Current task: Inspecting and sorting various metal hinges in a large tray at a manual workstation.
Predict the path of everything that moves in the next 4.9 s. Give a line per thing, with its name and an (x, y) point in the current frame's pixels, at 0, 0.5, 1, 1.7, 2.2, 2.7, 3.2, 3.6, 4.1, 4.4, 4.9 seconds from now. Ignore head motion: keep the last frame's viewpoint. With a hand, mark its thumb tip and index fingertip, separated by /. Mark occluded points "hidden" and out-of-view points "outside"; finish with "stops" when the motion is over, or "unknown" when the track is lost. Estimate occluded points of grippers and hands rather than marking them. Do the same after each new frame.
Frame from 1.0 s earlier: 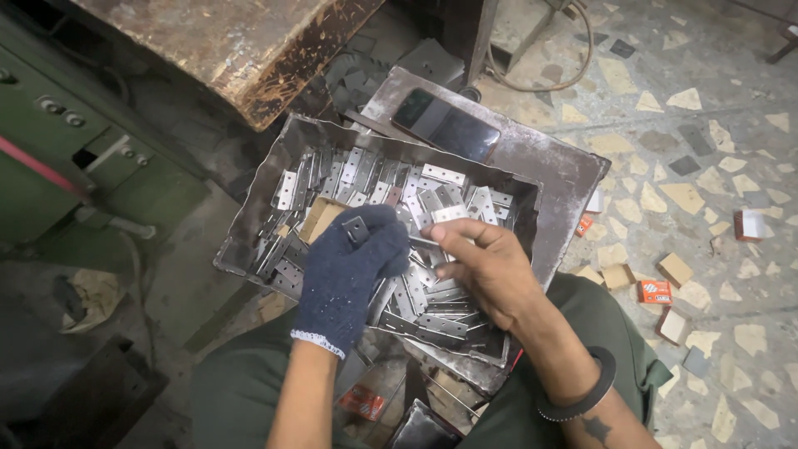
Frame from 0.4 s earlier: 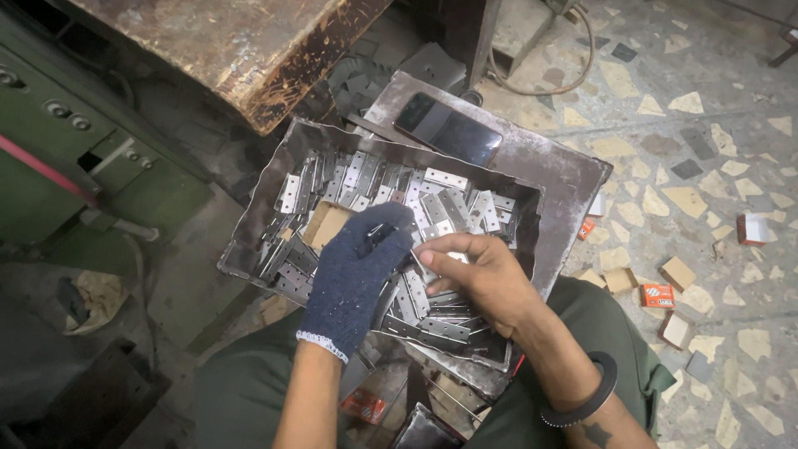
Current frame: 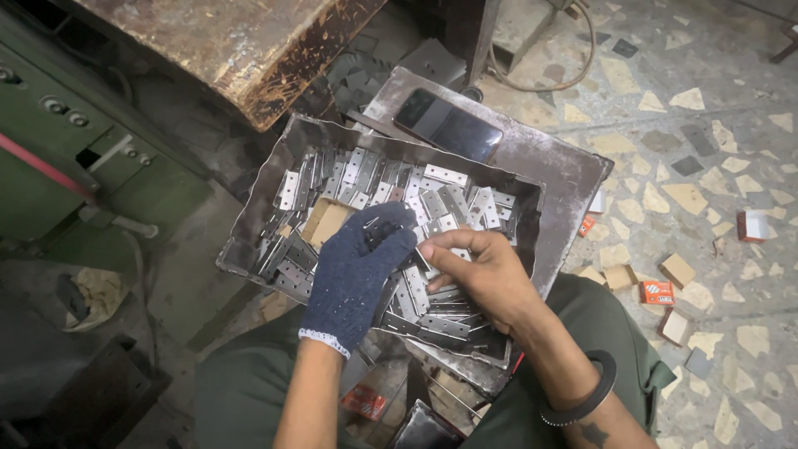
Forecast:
small brown cardboard box: (325, 223) (325, 223) (325, 223) (325, 223) (325, 223) (325, 223) (368, 240) (354, 232) (381, 231) (386, 234) (392, 239)
steel hinge: (424, 257) (422, 257) (422, 241) (426, 233) (434, 226) (434, 229) (457, 228) (449, 229) (451, 232) (457, 211) (457, 211)
left hand: (407, 238)/(404, 218) (407, 241)/(403, 219) (379, 228)/(389, 200) (408, 229)/(413, 222) (428, 243)/(427, 229) (430, 244)/(426, 229) (337, 213)/(336, 200) (362, 238)/(342, 233) (374, 238)/(356, 225) (381, 247)/(356, 222) (389, 249)/(365, 224)
right hand: (429, 251)/(421, 252) (430, 254)/(420, 254) (434, 245)/(433, 249) (445, 236)/(434, 225) (440, 237)/(438, 226) (438, 237)/(435, 228) (466, 220)/(453, 223) (459, 226)/(454, 224) (456, 231)/(458, 219) (462, 240)/(473, 199) (395, 276)/(401, 219)

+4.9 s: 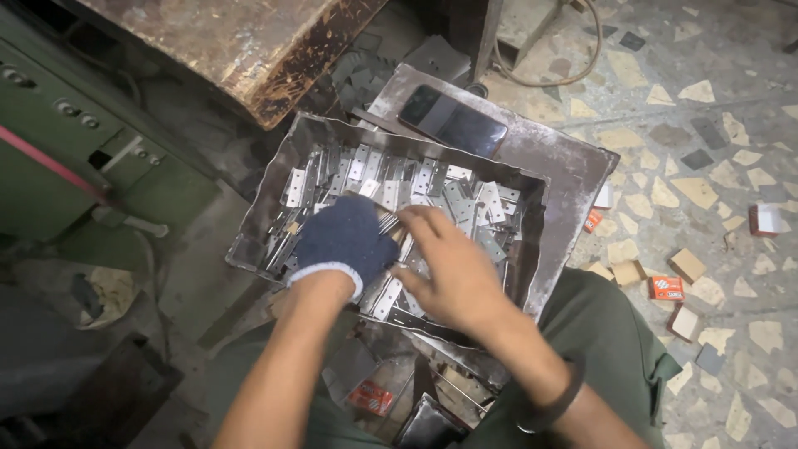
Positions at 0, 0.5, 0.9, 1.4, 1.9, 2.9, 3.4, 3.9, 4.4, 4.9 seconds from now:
small brown cardboard box: (394, 233) (397, 231) (390, 236) (392, 238) (675, 168) hidden hidden hidden hidden hidden
stack of metal hinges: (388, 224) (390, 224) (377, 229) (372, 227) (339, 223) (339, 217) (353, 223) (361, 228) stops
steel hinge: hidden hidden hidden hidden hidden (380, 210) (396, 216) (403, 221) (424, 225) (402, 217)
left hand: (392, 243)/(368, 218) (392, 244)/(370, 232) (379, 245)/(361, 233) (378, 239)/(358, 217) (334, 223)/(347, 216) (362, 229)/(372, 214) (369, 231)/(389, 221) (392, 240)/(394, 224) (384, 230)/(394, 218) (388, 234)/(390, 216)
right hand: (397, 268)/(403, 212) (392, 275)/(403, 198) (381, 279)/(395, 197) (387, 277)/(410, 198) (649, 203)/(710, 180) (391, 235)/(395, 216) (403, 232)/(399, 197) (412, 232)/(406, 196) (423, 220)/(430, 178) (413, 229)/(407, 217)

